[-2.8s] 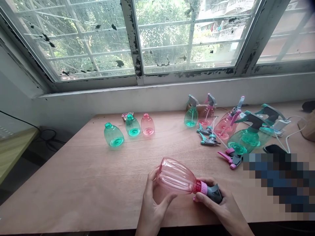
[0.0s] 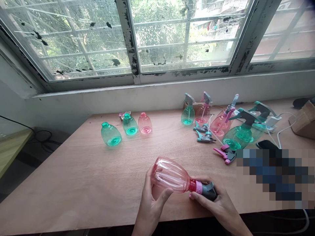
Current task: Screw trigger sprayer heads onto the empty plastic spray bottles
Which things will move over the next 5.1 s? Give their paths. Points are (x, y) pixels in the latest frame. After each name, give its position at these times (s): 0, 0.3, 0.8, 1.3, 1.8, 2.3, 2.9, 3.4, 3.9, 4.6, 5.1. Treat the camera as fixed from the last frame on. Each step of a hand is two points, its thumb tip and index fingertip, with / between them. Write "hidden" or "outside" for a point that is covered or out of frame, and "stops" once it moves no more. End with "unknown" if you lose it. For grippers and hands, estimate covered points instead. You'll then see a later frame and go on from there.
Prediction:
pink and gray trigger sprayer head: (207, 191) (211, 186) (210, 187) (210, 187) (211, 187) (211, 187) (210, 188) (210, 186) (210, 185) (207, 187) (210, 187)
left hand: (169, 185)/(157, 163) (172, 186)/(160, 163) (170, 185)/(159, 163) (169, 185)/(158, 162) (171, 188)/(159, 162) (173, 191)/(158, 163) (170, 190)/(154, 162) (174, 194)/(157, 164) (174, 194)/(157, 163) (171, 190)/(157, 163) (172, 193)/(159, 165)
right hand: (192, 192)/(190, 182) (196, 186)/(194, 177) (195, 186)/(193, 179) (195, 186)/(193, 179) (196, 186)/(194, 179) (196, 185)/(195, 177) (194, 189)/(193, 180) (196, 185)/(193, 177) (196, 184)/(193, 177) (194, 189)/(191, 180) (196, 185)/(192, 182)

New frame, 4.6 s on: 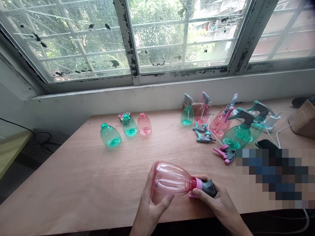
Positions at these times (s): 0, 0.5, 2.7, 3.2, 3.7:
translucent pink bottle: (172, 178) (174, 178) (171, 189) (181, 197) (185, 188)
pink and gray trigger sprayer head: (207, 187) (210, 188) hidden (216, 189) (222, 204)
left hand: (171, 191)/(156, 164) (171, 194)/(158, 166) (156, 181)/(157, 168) (171, 193)/(170, 178) (170, 184)/(173, 169)

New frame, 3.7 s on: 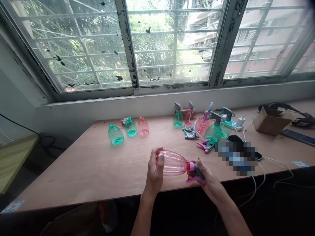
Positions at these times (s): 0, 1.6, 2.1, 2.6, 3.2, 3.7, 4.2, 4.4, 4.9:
translucent pink bottle: (172, 163) (171, 121) stops
pink and gray trigger sprayer head: (197, 172) (173, 110) stops
pink and gray trigger sprayer head: (206, 146) (206, 146) (206, 146) (194, 151) (166, 131) (163, 123) (167, 121) (169, 121) (162, 124)
left hand: (161, 154)/(164, 149) (163, 162)/(162, 156) (150, 146)/(140, 134) (150, 127)/(147, 122) (145, 125)/(143, 123) (137, 122)/(138, 122) (135, 121)/(137, 122) (137, 121)/(139, 122) (140, 125)/(142, 126)
right hand: (198, 162)/(188, 165) (168, 126)/(175, 116) (197, 150)/(200, 141) (189, 156)/(195, 145) (169, 128)/(162, 133) (160, 122)/(160, 124) unknown

